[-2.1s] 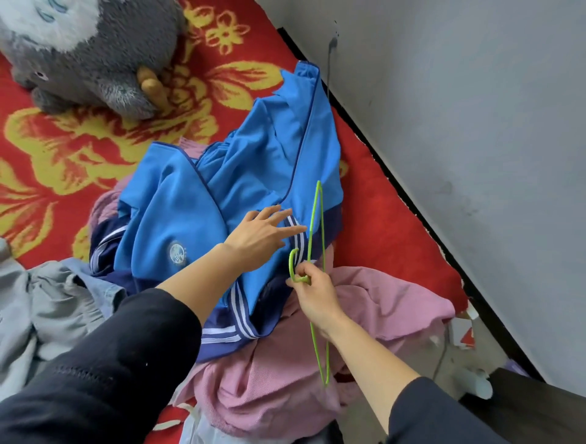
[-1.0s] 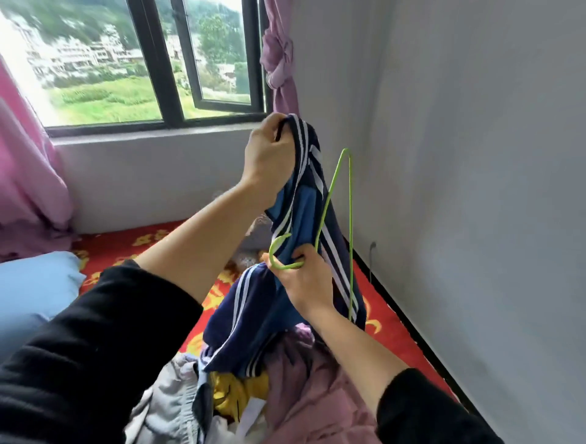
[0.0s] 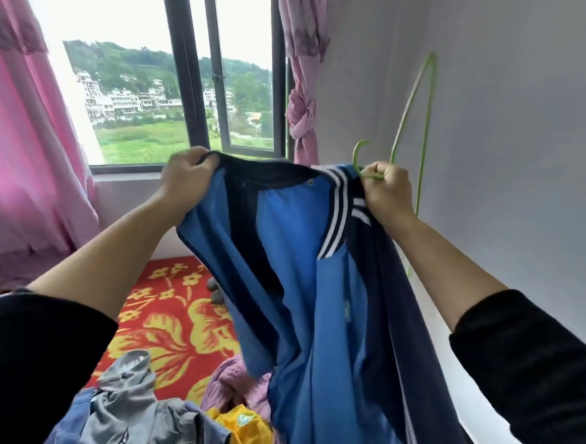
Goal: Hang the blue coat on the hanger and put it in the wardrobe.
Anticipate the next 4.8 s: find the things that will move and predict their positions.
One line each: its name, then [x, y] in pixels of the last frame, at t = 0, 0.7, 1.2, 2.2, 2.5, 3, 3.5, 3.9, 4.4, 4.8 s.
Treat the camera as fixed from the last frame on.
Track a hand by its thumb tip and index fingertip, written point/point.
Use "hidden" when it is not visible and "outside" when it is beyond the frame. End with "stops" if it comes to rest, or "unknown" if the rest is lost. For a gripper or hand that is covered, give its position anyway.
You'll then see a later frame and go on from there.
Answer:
blue jacket with navy striped sleeves: [316, 293] [297, 389] [289, 403] [291, 421] [292, 420] [292, 410] [308, 412] [301, 393] [276, 339] [268, 347]
lime green hanger: [403, 169] [366, 324] [318, 362] [320, 378] [322, 385] [296, 348] [296, 335] [289, 297] [292, 202] [268, 174]
left hand: [217, 152]/[222, 166] [257, 273]/[251, 290] [287, 325]/[281, 325] [254, 347]/[247, 354] [264, 344]/[252, 353] [244, 328]/[230, 340] [254, 332]/[249, 350] [252, 309]/[255, 322] [242, 218]/[238, 205] [73, 250]/[89, 248]
right hand: [364, 173]/[358, 180] [360, 301]/[359, 313] [301, 337]/[298, 313] [311, 369]/[296, 362] [328, 340]/[319, 342] [405, 334]/[397, 328] [368, 327]/[375, 343] [340, 322]/[340, 333] [310, 192]/[297, 193] [271, 161]/[269, 171]

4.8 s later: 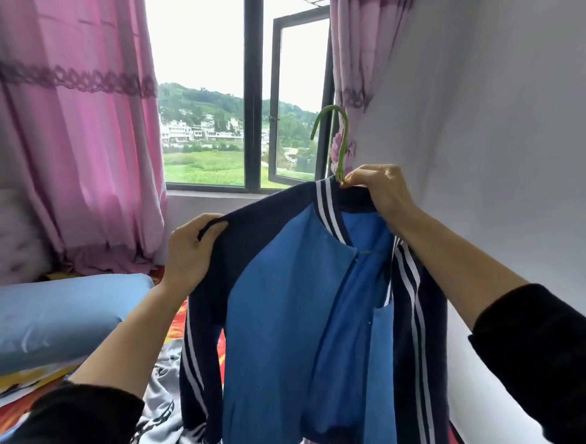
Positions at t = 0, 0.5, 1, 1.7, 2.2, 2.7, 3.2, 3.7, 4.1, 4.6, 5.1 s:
blue jacket with navy striped sleeves: [316, 316] [296, 379] outside hidden hidden hidden hidden hidden hidden hidden hidden
lime green hanger: [339, 188] [338, 174] outside hidden hidden hidden hidden hidden hidden hidden hidden
left hand: [219, 222]/[229, 222] [114, 229]/[94, 291] unknown
right hand: [343, 180]/[340, 186] [321, 149]/[373, 197] unknown

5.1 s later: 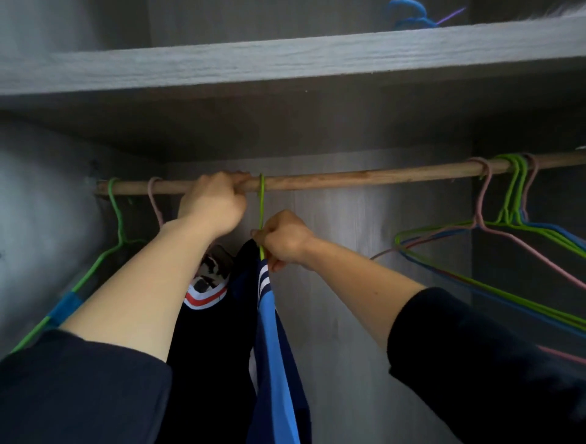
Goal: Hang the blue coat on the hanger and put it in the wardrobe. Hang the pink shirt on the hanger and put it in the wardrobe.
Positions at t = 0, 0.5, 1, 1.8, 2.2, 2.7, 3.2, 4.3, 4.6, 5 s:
blue jacket with navy striped sleeves: [273, 352] [286, 389] [286, 389] [286, 389] [286, 389] hidden hidden hidden hidden hidden
pink hanger: [485, 261] [485, 261] [525, 279] [558, 353] outside hidden hidden hidden hidden hidden
left hand: [233, 192]/[247, 170] [348, 202]/[334, 164] [368, 189]/[363, 168] [385, 229]/[371, 175] outside/[564, 388] unknown
right hand: [256, 233]/[264, 249] [427, 246]/[429, 246] [505, 244]/[503, 233] [484, 259]/[505, 294] outside unknown

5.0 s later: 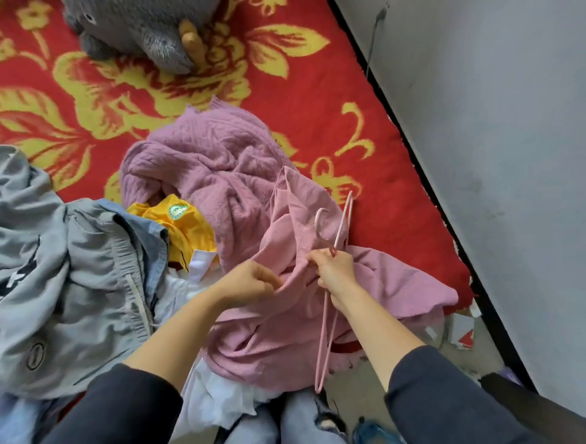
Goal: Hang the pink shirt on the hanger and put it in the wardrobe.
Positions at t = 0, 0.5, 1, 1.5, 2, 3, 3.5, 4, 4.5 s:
pink hanger: [331, 284] [346, 292] [369, 220] hidden hidden [247, 66] [96, 204] [121, 164] [11, 218]
pink button-up shirt: [293, 293] [295, 307] [289, 306] hidden hidden [14, 343] hidden [53, 335] [106, 321]
left hand: [269, 292]/[288, 289] [304, 230]/[286, 228] outside unknown
right hand: [307, 258]/[313, 260] [323, 272]/[333, 274] [245, 260]/[243, 274] unknown

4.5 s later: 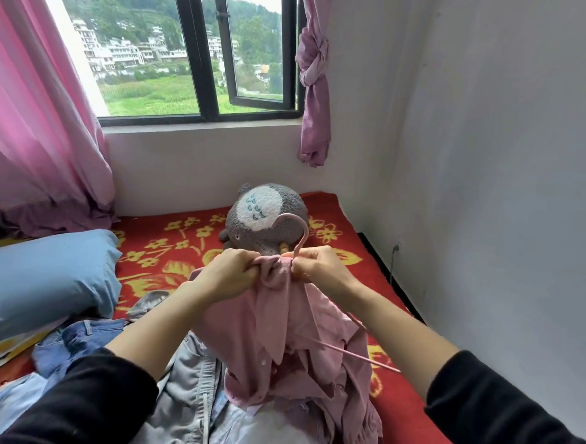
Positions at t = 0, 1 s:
pink hanger: [298, 293] [278, 292]
pink button-up shirt: [288, 339] [275, 329]
left hand: [254, 267]/[253, 273] [223, 266]/[208, 273]
right hand: [289, 265]/[278, 267] [331, 280]/[333, 273]

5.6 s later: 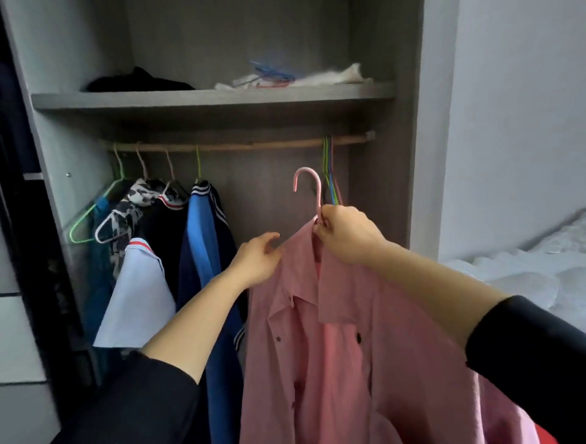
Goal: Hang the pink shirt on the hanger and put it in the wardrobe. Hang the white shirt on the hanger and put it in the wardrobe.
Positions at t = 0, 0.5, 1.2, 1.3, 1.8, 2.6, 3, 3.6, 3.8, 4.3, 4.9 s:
pink hanger: [319, 238] [269, 195] [240, 165] [238, 170] [237, 170] [235, 170] [235, 170] [235, 170] [235, 170] hidden hidden
pink button-up shirt: [348, 348] [281, 264] [245, 220] [242, 225] [237, 222] [237, 222] [237, 222] [237, 222] [237, 222] [237, 222] hidden
lime green hanger: [326, 183] [326, 183] [326, 183] [326, 183] [326, 183] [322, 191] [305, 181] [303, 210] [318, 248] outside hidden
left hand: [287, 245]/[278, 231] [237, 199]/[236, 189] [217, 163]/[213, 136] [217, 162]/[214, 135] [234, 147]/[236, 131] [266, 158]/[268, 138] [267, 157]/[269, 136] [275, 175]/[274, 158] [291, 201]/[296, 189] [510, 419]/[519, 394] unknown
right hand: [318, 222]/[327, 229] [269, 194]/[271, 198] [238, 165]/[242, 164] [237, 171]/[240, 170] [263, 164]/[269, 164] [315, 172]/[318, 167] [299, 159]/[305, 157] [296, 189]/[298, 194] [308, 225]/[315, 230] outside unknown

